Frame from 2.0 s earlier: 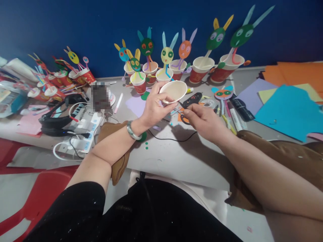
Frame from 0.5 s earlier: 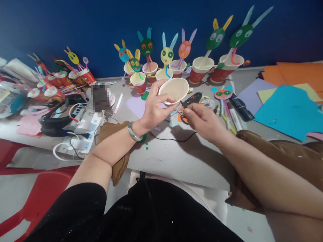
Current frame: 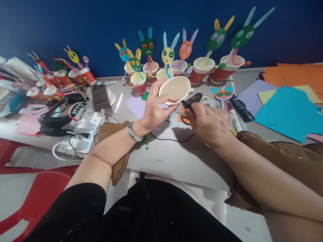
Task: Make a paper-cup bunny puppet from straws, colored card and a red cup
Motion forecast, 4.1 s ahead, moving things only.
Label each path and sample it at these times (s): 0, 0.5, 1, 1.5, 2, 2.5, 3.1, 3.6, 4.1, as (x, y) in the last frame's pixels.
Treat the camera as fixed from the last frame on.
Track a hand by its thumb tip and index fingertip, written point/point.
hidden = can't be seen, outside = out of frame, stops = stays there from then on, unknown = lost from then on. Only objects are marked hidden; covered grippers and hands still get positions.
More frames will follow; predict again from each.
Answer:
red paper cup with white inside: (173, 92) (174, 93) (173, 92) (179, 105) (185, 104) (194, 97) (191, 95) (176, 97) (181, 101)
small dark scissors with attached keys: (186, 106) (187, 106) (186, 106) (211, 102) (211, 103) (212, 106) (194, 116) (184, 126) (217, 112)
left hand: (180, 102)/(173, 101) (181, 102)/(173, 102) (178, 101)/(173, 100) (180, 98)/(181, 97) (176, 91)/(174, 88) (182, 112)/(188, 91) (185, 111)/(184, 86) (183, 97)/(174, 91) (181, 111)/(182, 90)
right hand: (182, 109)/(191, 114) (181, 110)/(192, 115) (183, 110)/(191, 114) (185, 106)/(204, 109) (180, 111)/(203, 111) (182, 109)/(207, 109) (181, 114)/(192, 114) (180, 119)/(185, 122) (196, 107)/(203, 106)

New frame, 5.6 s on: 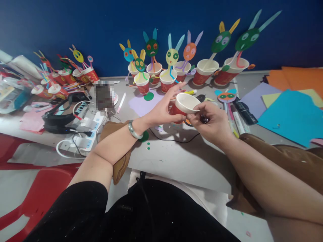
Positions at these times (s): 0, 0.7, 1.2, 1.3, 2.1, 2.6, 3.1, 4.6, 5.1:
red paper cup with white inside: (184, 106) (179, 106) (176, 103) (177, 103) (177, 103) (177, 102) (176, 100) (178, 97) (174, 106)
small dark scissors with attached keys: (204, 118) (196, 115) (188, 112) (187, 112) (186, 111) (185, 111) (186, 111) (189, 109) (189, 113)
left hand: (185, 120)/(189, 92) (178, 110)/(178, 108) (176, 107)/(174, 105) (176, 107)/(174, 107) (177, 107)/(175, 109) (176, 107)/(173, 108) (178, 108)/(172, 112) (186, 111)/(171, 78) (185, 103)/(187, 97)
right hand: (185, 116)/(194, 114) (181, 115)/(191, 116) (182, 114)/(185, 117) (182, 114)/(185, 118) (183, 114)/(185, 119) (183, 114)/(185, 118) (184, 115)/(188, 117) (188, 108)/(192, 117) (188, 111)/(192, 118)

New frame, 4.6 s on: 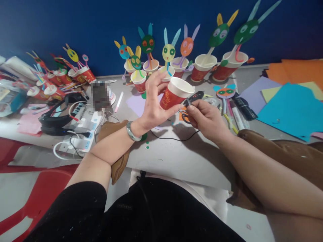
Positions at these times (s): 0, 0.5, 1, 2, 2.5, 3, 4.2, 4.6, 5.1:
red paper cup with white inside: (175, 94) (172, 103) (172, 100) (172, 98) (172, 98) (173, 96) (176, 105) (178, 108) (178, 108)
small dark scissors with attached keys: (187, 106) (186, 111) (189, 106) (191, 109) (186, 110) (192, 111) (192, 107) (192, 110) (191, 111)
left hand: (183, 109)/(167, 75) (182, 101)/(185, 94) (183, 107)/(180, 90) (182, 110)/(179, 86) (182, 112)/(179, 84) (181, 116)/(174, 81) (180, 113)/(180, 90) (182, 116)/(182, 94) (183, 118)/(182, 94)
right hand: (185, 105)/(190, 114) (185, 108)/(190, 116) (190, 108)/(191, 111) (186, 108)/(190, 113) (184, 108)/(189, 117) (186, 107)/(192, 115) (191, 110)/(194, 109) (191, 114)/(195, 113) (190, 113)/(194, 114)

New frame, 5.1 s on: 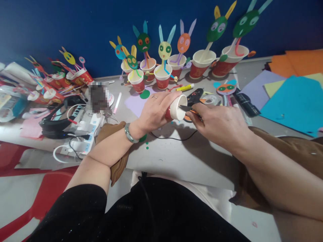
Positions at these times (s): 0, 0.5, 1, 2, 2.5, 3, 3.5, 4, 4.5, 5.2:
red paper cup with white inside: (176, 108) (176, 107) (176, 106) (177, 108) (176, 106) (174, 102) (178, 111) (177, 114) (176, 109) (177, 124)
small dark scissors with attached keys: (190, 110) (190, 109) (190, 109) (191, 109) (191, 107) (199, 101) (201, 111) (189, 118) (193, 114) (198, 108)
left hand: (182, 118)/(179, 93) (181, 117)/(180, 93) (180, 115)/(179, 91) (178, 114)/(181, 93) (180, 115)/(179, 90) (179, 115)/(178, 87) (181, 125)/(186, 92) (182, 129)/(187, 94) (182, 100)/(187, 106) (184, 122)/(178, 117)
right hand: (189, 112)/(193, 113) (188, 112)/(191, 113) (189, 110)/(192, 112) (190, 112)/(194, 112) (191, 110)/(193, 111) (193, 104)/(197, 102) (189, 112)/(187, 112) (187, 118)/(187, 117) unknown

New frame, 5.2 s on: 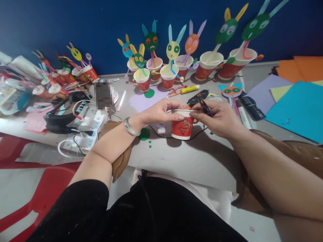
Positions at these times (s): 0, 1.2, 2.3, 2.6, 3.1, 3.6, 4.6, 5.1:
red paper cup with white inside: (182, 124) (183, 117) (178, 113) (176, 111) (176, 111) (176, 115) (180, 113) (182, 111)
small dark scissors with attached keys: (205, 108) (199, 115) (197, 113) (197, 112) (198, 114) (197, 115) (201, 112) (201, 111)
left hand: (190, 121)/(184, 117) (193, 117)/(185, 113) (186, 110)/(174, 109) (182, 108)/(174, 109) (185, 112)/(175, 111) (186, 114)/(175, 113) (188, 112)/(176, 110) (188, 109)/(178, 108)
right hand: (186, 113)/(192, 115) (191, 114)/(187, 114) (187, 115)/(191, 115) (189, 114)/(190, 113) (189, 114)/(188, 113) (188, 116)/(191, 119) (190, 111)/(197, 118) (192, 111)/(199, 116)

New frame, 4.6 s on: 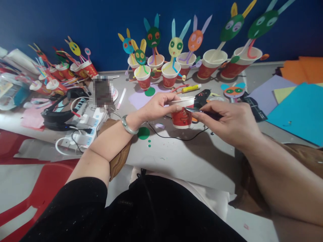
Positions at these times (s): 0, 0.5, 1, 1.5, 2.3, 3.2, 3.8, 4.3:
red paper cup with white inside: (182, 113) (184, 111) (185, 108) (185, 104) (186, 102) stops
left hand: (190, 112)/(178, 109) (191, 109)/(179, 107) (189, 105)/(179, 105) (190, 105)/(181, 106) (191, 105)/(182, 105) (188, 99)/(179, 103) (186, 98)/(178, 101) (189, 102)/(180, 105)
right hand: (192, 111)/(199, 118) (194, 111)/(201, 117) (194, 110)/(201, 115) (193, 110)/(200, 115) (193, 109)/(198, 115) (191, 110)/(198, 115) (194, 107)/(203, 110) (195, 109)/(201, 109)

